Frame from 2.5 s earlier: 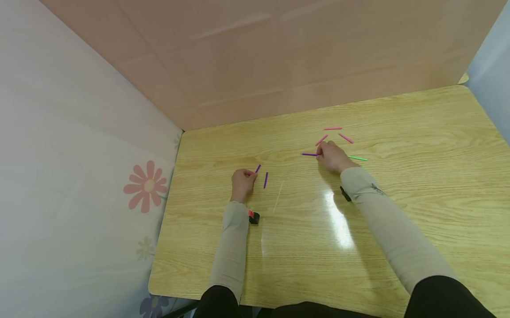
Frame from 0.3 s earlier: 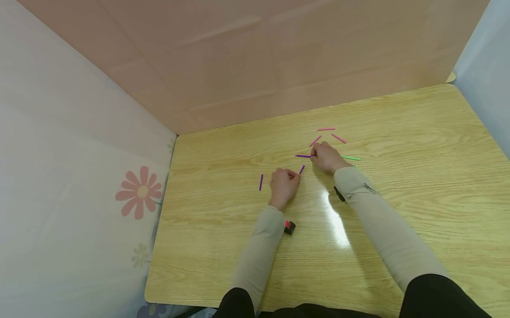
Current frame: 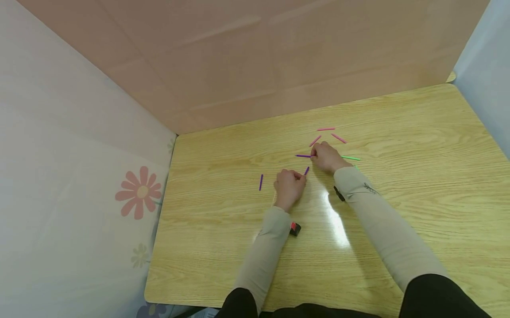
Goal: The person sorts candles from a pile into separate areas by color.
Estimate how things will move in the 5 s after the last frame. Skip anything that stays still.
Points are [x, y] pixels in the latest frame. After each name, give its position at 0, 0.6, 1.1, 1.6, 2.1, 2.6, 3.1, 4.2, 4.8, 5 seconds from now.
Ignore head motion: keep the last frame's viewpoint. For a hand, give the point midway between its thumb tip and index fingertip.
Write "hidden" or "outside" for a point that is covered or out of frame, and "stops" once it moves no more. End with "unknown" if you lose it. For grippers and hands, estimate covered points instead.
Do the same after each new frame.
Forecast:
purple candle: [261, 182] [261, 182] [261, 182] [261, 182] [261, 182] [261, 182] [261, 182] [261, 182] [272, 178] [279, 176]
left hand: [309, 180] [312, 181] [313, 181] [313, 180] [301, 180] [268, 182] [264, 186] [264, 187] [275, 184] [281, 183]

